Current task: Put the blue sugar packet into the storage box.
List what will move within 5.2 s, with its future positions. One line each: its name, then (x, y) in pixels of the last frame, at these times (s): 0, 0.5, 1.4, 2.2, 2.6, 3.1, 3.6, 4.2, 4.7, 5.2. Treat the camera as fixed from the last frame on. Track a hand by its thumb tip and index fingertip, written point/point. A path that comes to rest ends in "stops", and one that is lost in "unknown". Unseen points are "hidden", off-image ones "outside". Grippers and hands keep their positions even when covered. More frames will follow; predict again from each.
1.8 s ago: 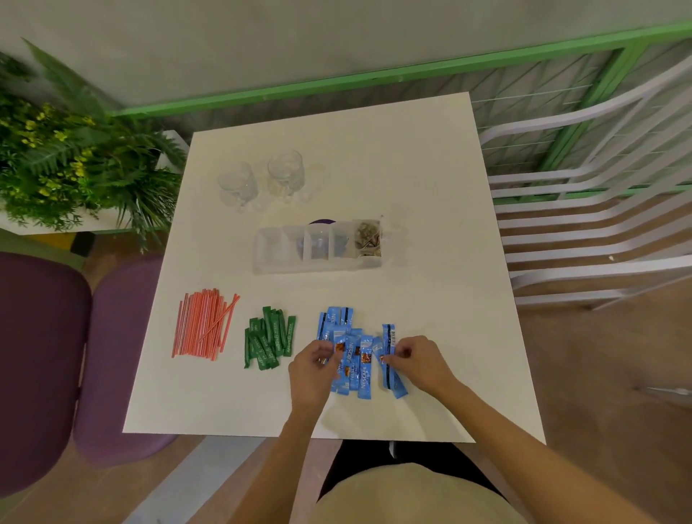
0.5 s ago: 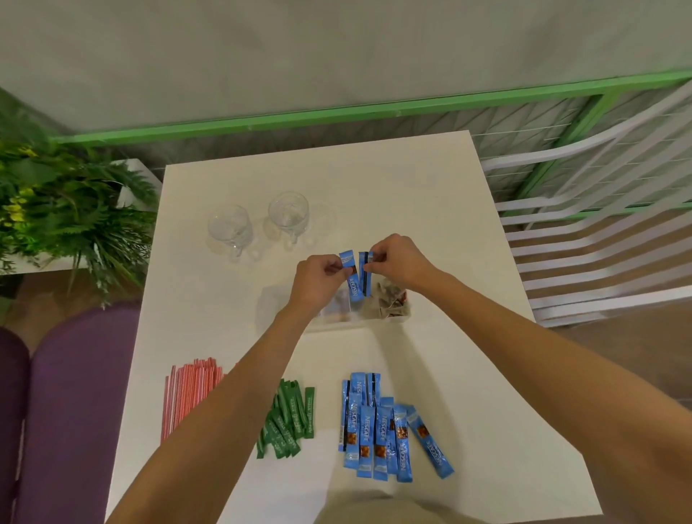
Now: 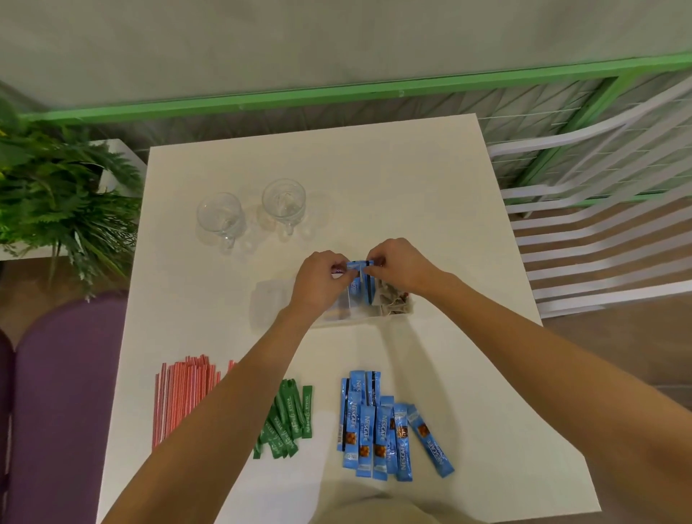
blue sugar packet: (430, 443) (430, 443) (430, 443) (435, 431) (430, 411) (399, 365) (375, 281) (366, 286) (371, 293) (372, 293)
blue sugar packet: hidden hidden hidden (367, 434) (366, 428) (362, 394) (353, 297) (353, 289) (356, 291) (355, 294)
left hand: (354, 271)/(351, 269) (354, 267)/(353, 265) (344, 371)/(350, 370) (366, 414)/(365, 413) (362, 413)/(359, 415) (357, 369)/(357, 364) (345, 276)/(346, 272) (349, 266)/(350, 263) (355, 274)/(354, 272) (354, 280)/(354, 271)
right hand: (367, 268)/(373, 274) (367, 265)/(369, 268) (421, 342)/(420, 350) (431, 427)/(444, 434) (422, 408)/(429, 404) (403, 365)/(415, 367) (379, 272)/(382, 271) (368, 270)/(370, 268) (373, 277)/(377, 274) (375, 274)/(378, 268)

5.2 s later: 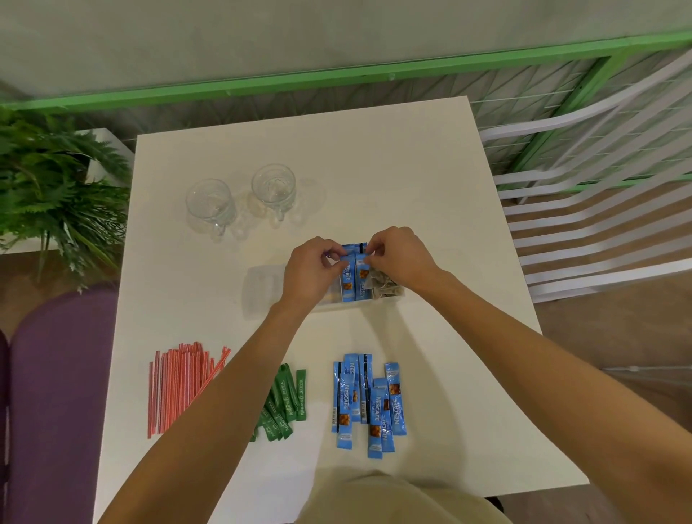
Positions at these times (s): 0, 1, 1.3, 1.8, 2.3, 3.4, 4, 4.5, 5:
blue sugar packet: (396, 399) (396, 399) (396, 399) (400, 403) (405, 389) (360, 262) (360, 279) stops
blue sugar packet: (375, 423) (375, 423) (375, 423) (375, 427) (371, 414) (346, 272) (346, 279) stops
left hand: (345, 264)/(345, 255) (364, 392)/(366, 388) (377, 401)/(371, 387) (376, 400)/(374, 400) (365, 392)/(362, 389) (340, 256)/(341, 251) (343, 273)/(345, 266) (342, 275)/(343, 261) (334, 327)/(339, 325)
right hand: (366, 257)/(369, 252) (401, 378)/(413, 395) (394, 392)/(410, 403) (394, 394)/(413, 405) (403, 387)/(416, 389) (363, 254)/(371, 262) (364, 270)/(364, 274) (368, 273)/(367, 268) (385, 319)/(386, 328)

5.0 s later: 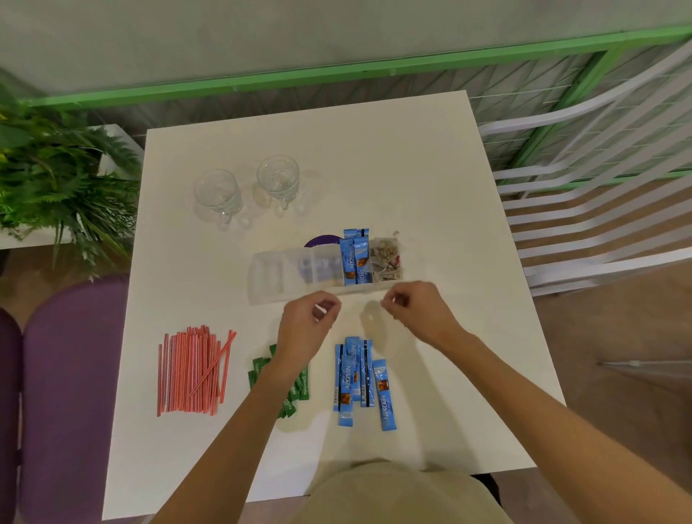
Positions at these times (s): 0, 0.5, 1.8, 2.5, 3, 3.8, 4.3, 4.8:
blue sugar packet: (384, 395) (385, 395) (382, 331) (353, 263) (355, 263) hidden hidden hidden
blue sugar packet: (346, 392) (346, 392) (347, 397) (346, 395) (344, 384) (368, 273) (362, 264) (362, 262)
left hand: (336, 308)/(341, 307) (348, 379)/(343, 377) (354, 383)/(347, 387) (352, 382)/(345, 385) (355, 360)/(350, 364) (352, 316)/(352, 310) (353, 366)/(349, 347) (343, 369)/(344, 357)
right hand: (385, 301)/(385, 309) (378, 384)/(400, 385) (384, 327)/(394, 330) (357, 264)/(365, 271) (357, 270)/(356, 261) (378, 259)/(377, 255) (371, 256)/(370, 251) (377, 270)/(372, 258)

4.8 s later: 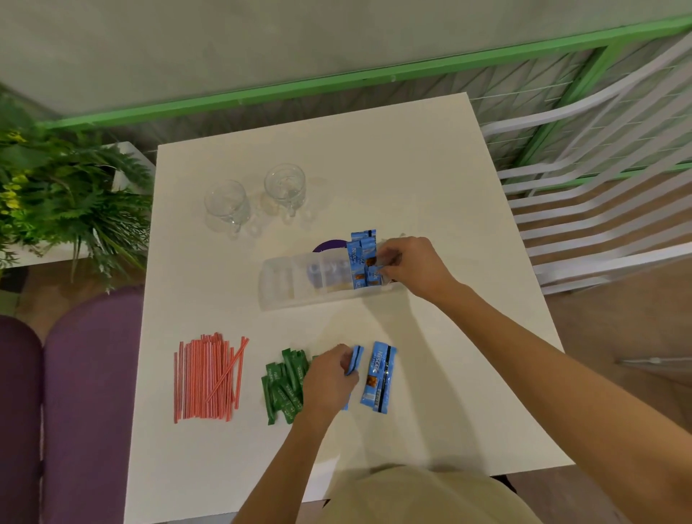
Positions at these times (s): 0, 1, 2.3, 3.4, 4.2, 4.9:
blue sugar packet: (353, 371) (380, 268) (377, 273) (377, 273) (377, 273) hidden
blue sugar packet: (374, 375) (374, 375) (360, 285) (362, 271) hidden hidden
blue sugar packet: (386, 379) (386, 379) (386, 379) (376, 382) (370, 323) (366, 269)
left hand: (355, 372)/(355, 360) (376, 358)/(371, 344) (363, 286)/(361, 287) (347, 290)/(350, 289) (370, 320)/(373, 317) (355, 292)/(351, 286)
right hand: (385, 271)/(380, 260) (384, 252)/(384, 252) (410, 302)/(412, 307) (401, 365)/(409, 363) (372, 308)/(380, 311) (366, 265)/(369, 263)

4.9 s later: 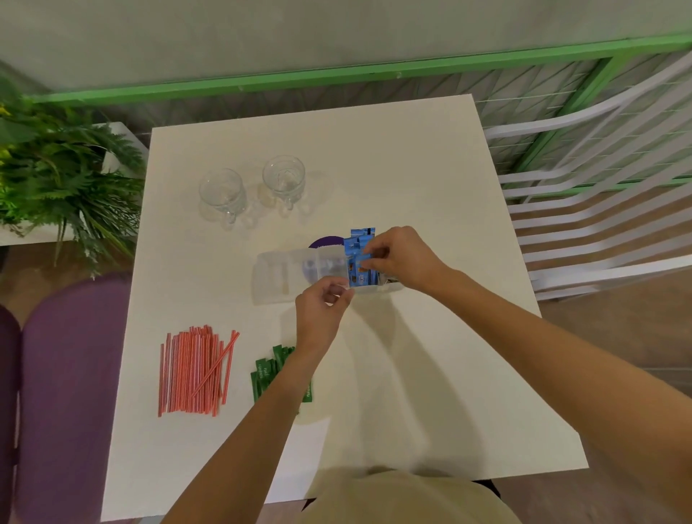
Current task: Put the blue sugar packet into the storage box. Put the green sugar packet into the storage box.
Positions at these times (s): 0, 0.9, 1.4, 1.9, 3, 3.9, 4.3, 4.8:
blue sugar packet: (364, 268) (351, 271) (351, 271) (351, 271) hidden hidden hidden hidden
green sugar packet: hidden (309, 378) (309, 378) (309, 378) (336, 348) (337, 250) stops
green sugar packet: hidden hidden (296, 369) (296, 369) (308, 371) (323, 253) (333, 258) (331, 257)
left hand: (352, 291)/(348, 285) (312, 307)/(316, 301) (291, 360)/(287, 348) (279, 357)/(282, 352) (299, 359)/(300, 361) (324, 240)/(325, 239) (332, 248)/(333, 242) (294, 287)/(296, 288)
right hand: (365, 264)/(368, 263) (376, 310)/(372, 314) (364, 397)/(367, 409) (333, 381)/(338, 390) (332, 341)/(335, 340) (334, 241)/(334, 239) (335, 244)/(340, 240) (327, 234)/(325, 241)

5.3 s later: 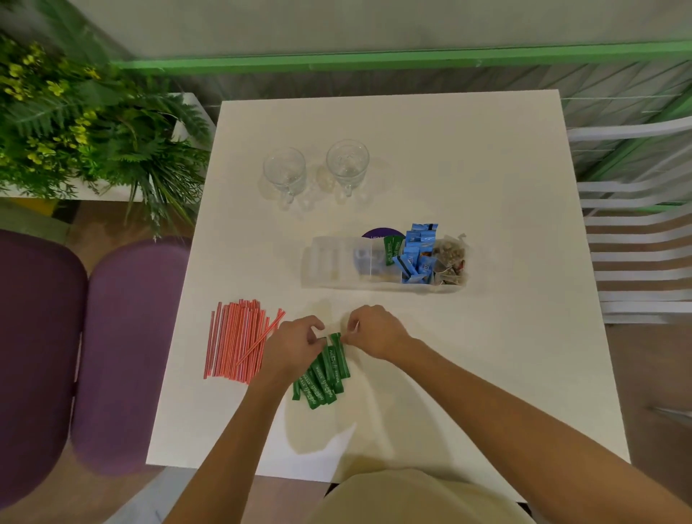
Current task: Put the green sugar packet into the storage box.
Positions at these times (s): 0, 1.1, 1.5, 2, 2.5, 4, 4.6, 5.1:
green sugar packet: (339, 355) (372, 274) (385, 244) (381, 249) (381, 251) hidden hidden hidden
green sugar packet: (328, 363) (350, 329) (368, 304) (369, 304) (369, 308) (381, 257) stops
left hand: (324, 338)/(323, 329) (343, 313)/(345, 315) (360, 288)/(361, 289) (363, 289)/(364, 291) (363, 293)/(366, 293) (353, 281)/(362, 268) (325, 332)/(330, 326) (329, 355)/(337, 343)
right hand: (341, 336)/(351, 331) (382, 264)/(373, 251) (394, 229)/(377, 224) (382, 234)/(379, 235) (385, 236)/(383, 232) (378, 256)/(384, 251) (383, 248)/(376, 246) (389, 247)/(383, 246)

